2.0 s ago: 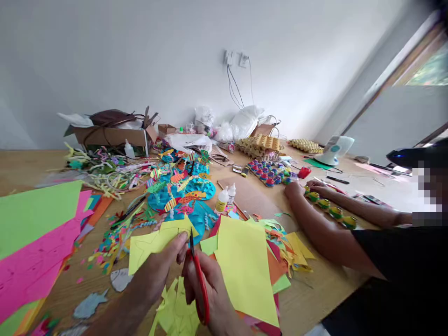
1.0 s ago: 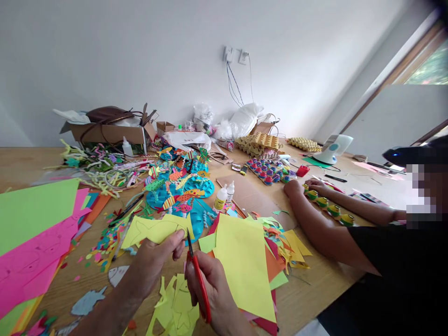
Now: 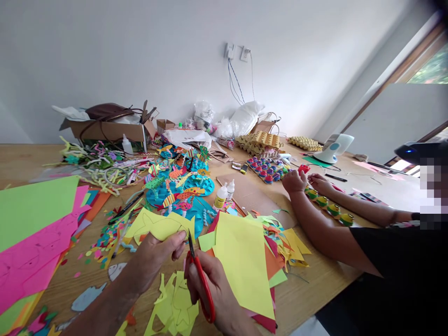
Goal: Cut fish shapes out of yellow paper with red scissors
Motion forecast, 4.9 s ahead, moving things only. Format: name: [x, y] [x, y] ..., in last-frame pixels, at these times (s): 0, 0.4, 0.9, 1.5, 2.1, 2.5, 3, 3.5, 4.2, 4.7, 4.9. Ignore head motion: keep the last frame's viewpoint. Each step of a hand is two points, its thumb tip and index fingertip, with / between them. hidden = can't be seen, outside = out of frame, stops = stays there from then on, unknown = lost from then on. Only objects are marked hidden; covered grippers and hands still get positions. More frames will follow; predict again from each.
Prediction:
yellow paper with fish outline: [163, 226] [163, 225] [165, 222] [165, 223] [166, 221] [168, 223] [168, 222] [171, 222] [171, 221] [173, 224] [173, 225]
right hand: [186, 258]/[192, 283] [186, 259]/[194, 284] [181, 264]/[193, 286] [186, 259]/[190, 283] [185, 266]/[193, 286] [186, 265]/[193, 286] [184, 269]/[197, 287] [185, 261]/[190, 284] [184, 266]/[196, 287] [187, 262]/[192, 286] [185, 262]/[194, 287]

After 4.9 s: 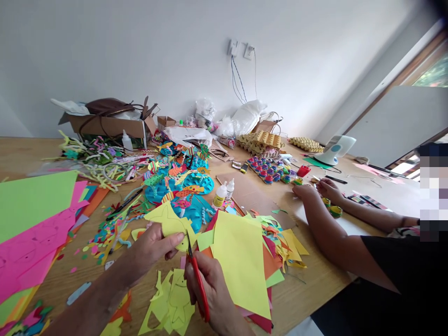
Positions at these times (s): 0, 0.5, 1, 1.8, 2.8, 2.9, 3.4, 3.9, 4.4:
yellow paper with fish outline: [171, 222] [172, 223] [171, 223] [176, 226] [178, 229] [177, 230] stops

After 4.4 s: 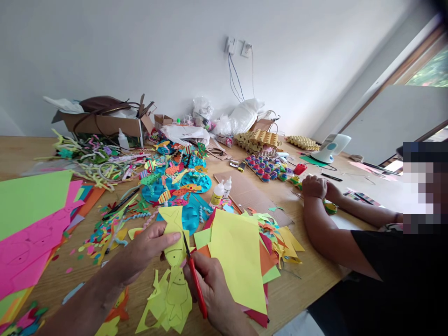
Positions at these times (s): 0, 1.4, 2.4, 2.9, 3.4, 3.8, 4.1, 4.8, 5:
yellow paper with fish outline: [173, 231] [175, 237] [174, 243] [174, 245] stops
left hand: [183, 233]/[180, 244] [187, 239]/[181, 252] [184, 233]/[190, 238] [183, 234]/[191, 236] [181, 235]/[183, 244] [182, 233]/[188, 238] [182, 233]/[193, 231] [181, 234]/[189, 240] [180, 234]/[185, 240]

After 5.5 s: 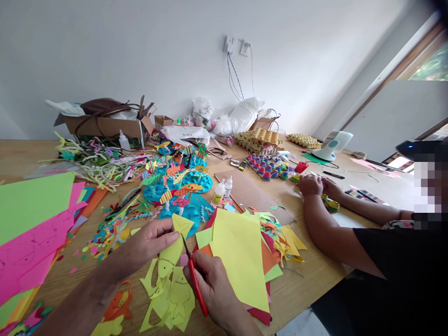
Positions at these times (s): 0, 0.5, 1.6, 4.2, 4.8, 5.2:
red-handled scissors: [192, 269] [192, 268] [188, 281] [194, 285] [193, 290] [194, 285]
yellow paper with fish outline: [174, 245] [174, 246] [180, 238] [185, 245] [186, 249] [187, 255]
left hand: [182, 233]/[185, 241] [182, 234]/[187, 241] [179, 224]/[174, 233] [181, 224]/[170, 241] [184, 227]/[173, 245] [188, 233]/[177, 247]
right hand: [184, 267]/[197, 282] [185, 266]/[198, 281] [169, 243]/[172, 273] [173, 260]/[173, 261] [175, 253]/[166, 259] unknown

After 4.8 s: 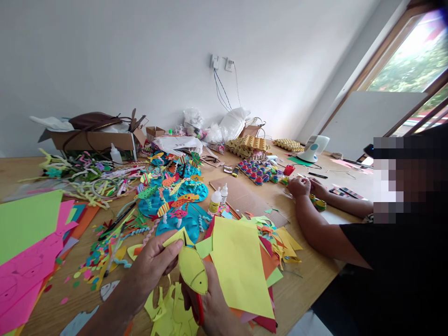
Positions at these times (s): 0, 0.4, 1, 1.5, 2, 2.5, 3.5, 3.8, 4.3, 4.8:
red-handled scissors: [200, 304] [200, 299] [199, 291] [203, 244] [211, 221] [213, 217] [191, 224] [195, 223] [183, 256] [176, 264]
yellow paper with fish outline: [190, 262] [191, 268] [183, 275] [168, 275] [165, 241] [167, 220] [149, 223] [150, 226] [133, 224] [137, 227]
left hand: [186, 239]/[176, 259] [190, 245]/[180, 260] [188, 249]/[176, 262] [178, 260]/[170, 271] [159, 223]/[165, 233] [153, 233]/[171, 224] [169, 224]/[169, 226] [170, 223]/[168, 226] [163, 216]/[162, 220] [163, 220]/[161, 212]

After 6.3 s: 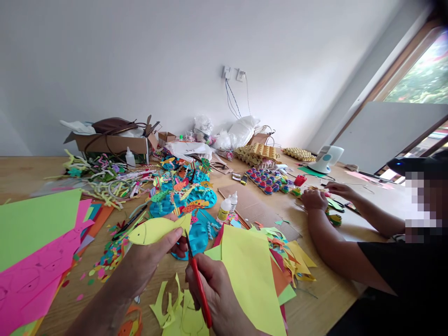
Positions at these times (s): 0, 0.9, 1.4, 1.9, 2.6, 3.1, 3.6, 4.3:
red-handled scissors: [196, 275] [200, 276] [199, 277] [200, 280] [200, 282] [200, 283] [200, 284] [206, 283]
yellow paper with fish outline: [158, 230] [162, 233] [162, 232] [161, 233] [164, 234] [164, 235] [165, 238] [170, 240]
left hand: [183, 228]/[185, 233] [187, 230]/[181, 220] [188, 230]/[186, 230] [186, 235]/[187, 244] [184, 236]/[187, 244] [181, 238]/[183, 250] [182, 241]/[179, 258] [174, 235]/[175, 237]
right hand: [186, 265]/[197, 288] [189, 263]/[198, 286] [189, 270]/[198, 293] [190, 274]/[203, 295] [190, 275]/[203, 297] [191, 279]/[203, 297] [191, 279]/[204, 297] [199, 275]/[212, 291]

